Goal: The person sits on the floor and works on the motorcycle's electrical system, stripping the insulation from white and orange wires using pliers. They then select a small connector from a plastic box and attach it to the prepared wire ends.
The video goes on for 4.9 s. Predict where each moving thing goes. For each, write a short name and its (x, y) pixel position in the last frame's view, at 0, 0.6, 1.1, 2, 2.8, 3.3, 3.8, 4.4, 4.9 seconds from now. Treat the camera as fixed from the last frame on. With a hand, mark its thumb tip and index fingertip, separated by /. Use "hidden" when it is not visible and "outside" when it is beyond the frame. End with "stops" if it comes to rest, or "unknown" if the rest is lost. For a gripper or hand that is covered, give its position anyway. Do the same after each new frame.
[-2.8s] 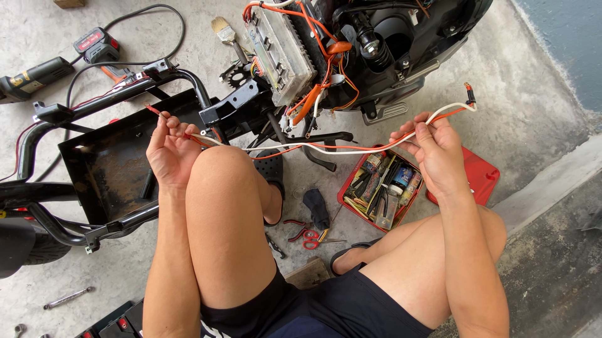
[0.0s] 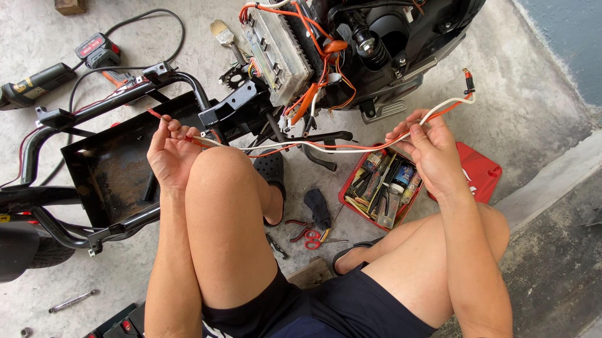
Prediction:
white and orange wire pair: (327, 148) (411, 152) (485, 231) (468, 248) (477, 244) (465, 221) (453, 218) (450, 227) (469, 224)
left hand: (161, 120)/(166, 120) (247, 190)/(250, 176) (314, 218)/(317, 214) (474, 264)/(486, 253) (464, 265)/(465, 256) (455, 253)/(451, 223) (433, 232)/(438, 215) (430, 231)/(436, 207) (440, 253)/(463, 199)
right hand: (412, 124)/(409, 119) (527, 133)/(529, 118) (575, 230)/(583, 211) (458, 271)/(438, 241) (480, 249)/(477, 236) (463, 253)/(469, 232) (423, 257)/(446, 202) (420, 252)/(427, 239) (421, 256)/(440, 239)

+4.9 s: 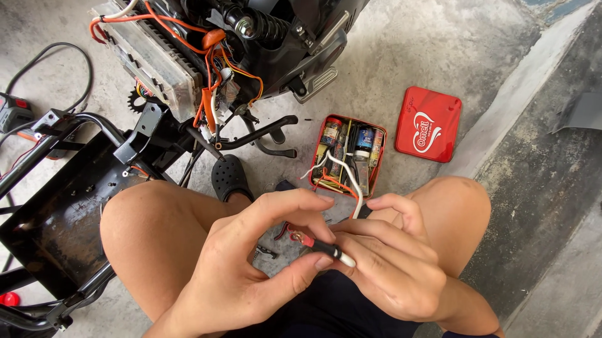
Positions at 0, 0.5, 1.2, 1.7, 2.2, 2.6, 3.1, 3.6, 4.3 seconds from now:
white and orange wire pair: (356, 212) (366, 212) (362, 214) (357, 219) (343, 215) (335, 211) (328, 217) (347, 220) (334, 216)
left hand: (324, 261)/(325, 199) (326, 276)/(331, 211) (330, 275)/(318, 214) (315, 264)/(325, 246) (321, 268)/(326, 253) (320, 253)/(324, 236) (331, 251)/(334, 226) (333, 222)/(322, 204) (327, 228)/(322, 218)
right hand: (330, 255)/(338, 235) (338, 270)/(338, 242) (340, 272)/(341, 250) (332, 275)/(339, 255) (341, 272)/(343, 251) (335, 288)/(340, 229) (360, 244)/(356, 232) (364, 221)/(350, 229) (348, 235)/(344, 203)

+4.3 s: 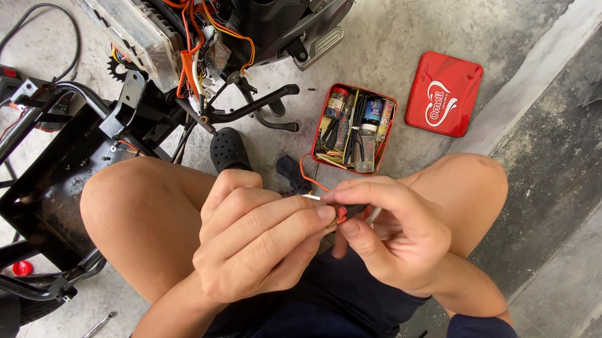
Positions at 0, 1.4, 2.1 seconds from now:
white and orange wire pair: (334, 201) (372, 201) (379, 198)
left hand: (326, 214)/(319, 204) (363, 284)/(344, 251) (365, 279)/(349, 246)
right hand: (349, 221)/(346, 186) (357, 278)/(375, 255) (356, 268)/(381, 255)

